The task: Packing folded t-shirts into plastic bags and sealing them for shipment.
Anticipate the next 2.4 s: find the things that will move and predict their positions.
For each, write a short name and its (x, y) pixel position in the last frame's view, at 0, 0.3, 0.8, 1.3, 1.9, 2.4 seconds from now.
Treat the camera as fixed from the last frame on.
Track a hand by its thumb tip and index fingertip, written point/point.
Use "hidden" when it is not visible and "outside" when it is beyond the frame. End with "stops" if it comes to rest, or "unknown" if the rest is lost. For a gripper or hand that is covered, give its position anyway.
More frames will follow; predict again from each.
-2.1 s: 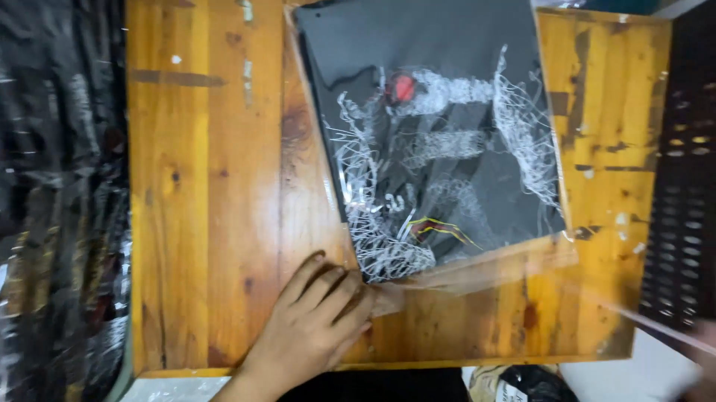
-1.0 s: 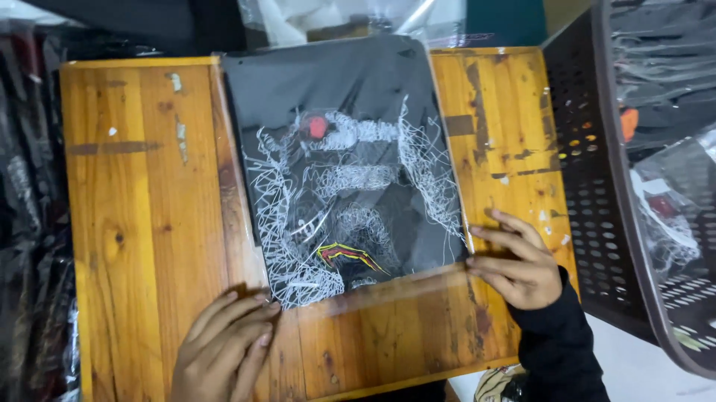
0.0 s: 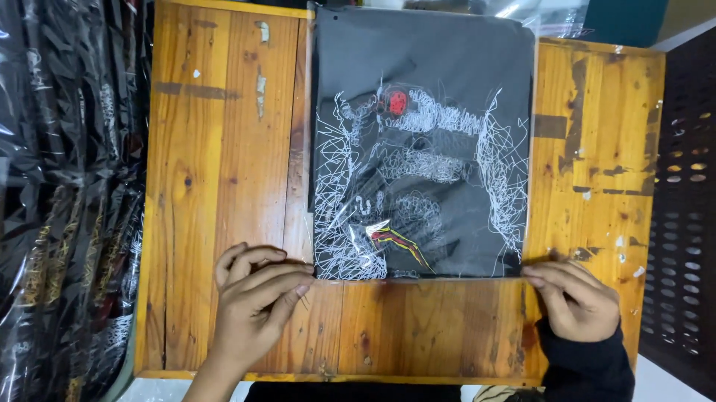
left hand: (306, 286)/(314, 280) (309, 280)/(313, 276) (311, 272)/(310, 265) (310, 267)/(307, 265) (313, 260)/(273, 248) (407, 243)/(405, 183)
right hand: (532, 275)/(528, 270) (529, 272)/(534, 261) (531, 266)/(527, 263) (529, 261)/(527, 259) (532, 260)/(540, 270) (432, 244)/(447, 182)

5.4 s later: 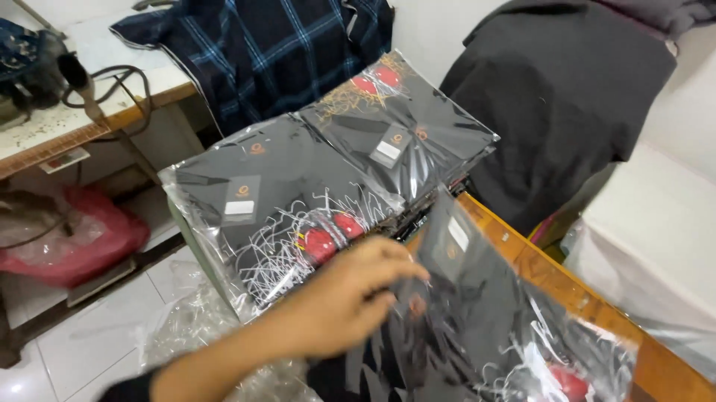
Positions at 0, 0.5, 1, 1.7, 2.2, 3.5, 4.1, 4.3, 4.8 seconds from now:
bagged black t-shirt with red and white print: (492, 329) (419, 122) (410, 124) (404, 123) (408, 128) stops
left hand: (385, 294)/(430, 278) (355, 46)/(385, 20) (352, 92)/(340, 84) (351, 87)/(337, 79) (342, 78)/(344, 45) (549, 279)/(549, 246) (538, 278)/(536, 248) (531, 272)/(525, 258) outside

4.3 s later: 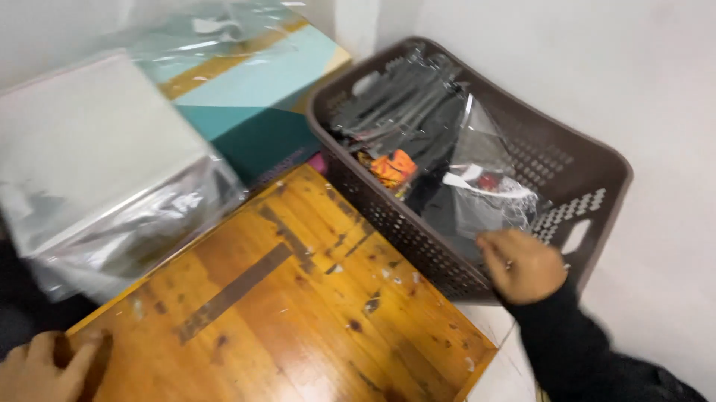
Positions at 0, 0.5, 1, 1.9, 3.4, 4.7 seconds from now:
folded black t-shirt with red and white print and hang tag: hidden hidden (452, 268) (482, 217) outside (227, 390)
clear plastic shirt bag: hidden hidden (452, 268) (486, 212) outside (226, 388)
left hand: (103, 341)/(88, 335) (436, 189)/(427, 180) (440, 206)/(437, 185) (448, 173)/(464, 173) outside outside/(98, 378)
right hand: (482, 249)/(475, 243) (429, 240)/(431, 218) (433, 227)/(438, 226) (523, 267)/(516, 216) outside (293, 285)/(277, 267)

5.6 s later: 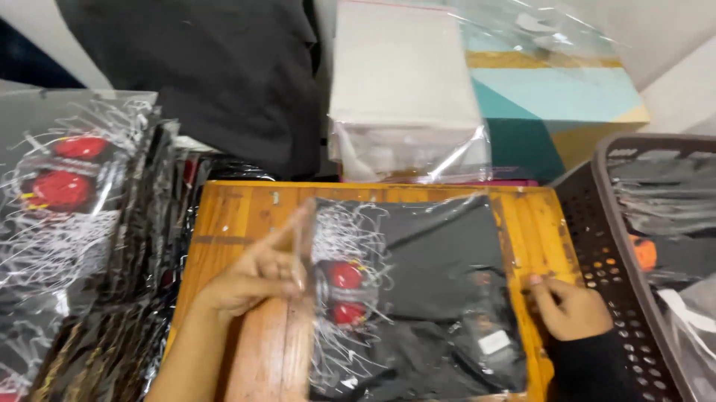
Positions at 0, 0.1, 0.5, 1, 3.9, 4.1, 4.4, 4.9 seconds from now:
folded black t-shirt with red and white print and hang tag: (414, 301) (387, 294) (378, 290) (383, 288) (327, 294) stops
clear plastic shirt bag: (412, 299) (387, 292) (377, 289) (369, 290) (459, 372) outside outside outside
left hand: (294, 292)/(302, 207) (286, 264)/(283, 202) (271, 317)/(264, 305) (228, 321)/(228, 328) outside outside outside outside
right hand: (534, 282)/(533, 288) (519, 287)/(528, 313) (475, 333)/(505, 357) (491, 325)/(505, 344) (535, 305)/(511, 308) outside outside outside

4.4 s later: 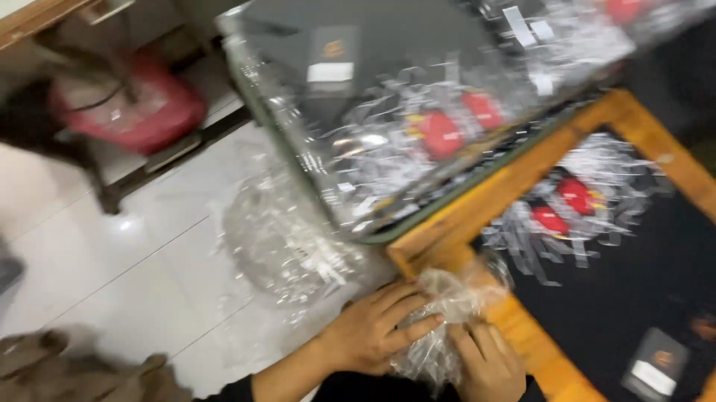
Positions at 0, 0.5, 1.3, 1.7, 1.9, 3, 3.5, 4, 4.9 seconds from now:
folded black t-shirt with red and white print and hang tag: (621, 274) (621, 274) (621, 274) (621, 274) (621, 274) (621, 274) (599, 263) (584, 333) (556, 337)
clear plastic shirt bag: (442, 324) (302, 224) (309, 248) hidden hidden hidden hidden hidden hidden
left hand: (404, 347)/(439, 319) (308, 230)/(309, 221) (313, 271)/(313, 267) (313, 282)/(312, 276) (310, 295)/(309, 281) (287, 253)/(281, 233) (554, 297)/(583, 269) outside/(705, 401) (702, 327)/(704, 314)
right hand: (454, 342)/(448, 327) (311, 285)/(294, 247) (313, 300)/(309, 291) (303, 290)/(277, 277) (302, 286)/(288, 260) (298, 310)/(280, 285) (597, 360)/(653, 336) outside outside

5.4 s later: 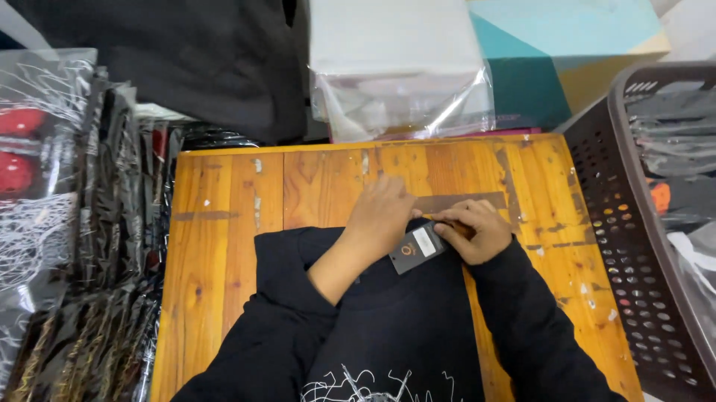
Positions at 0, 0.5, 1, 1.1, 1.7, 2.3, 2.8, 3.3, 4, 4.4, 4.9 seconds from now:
left hand: (416, 216)/(410, 211) (414, 212)/(404, 206) (537, 344)/(511, 320) (533, 317)/(512, 247) (571, 374)/(596, 366) (503, 362)/(500, 356) (515, 368)/(518, 349) (593, 319)/(567, 288) (556, 375)/(547, 360) (382, 144)/(365, 160) (366, 173)/(366, 173)
right hand: (434, 225)/(436, 214) (414, 298)/(420, 273) (483, 187)/(501, 176) (475, 169)/(494, 145) (449, 175)/(451, 163) (675, 186)/(657, 146) (702, 212)/(678, 161) (453, 160)/(479, 163) (467, 166)/(470, 170) (334, 325)/(329, 324) (200, 388)/(219, 388)

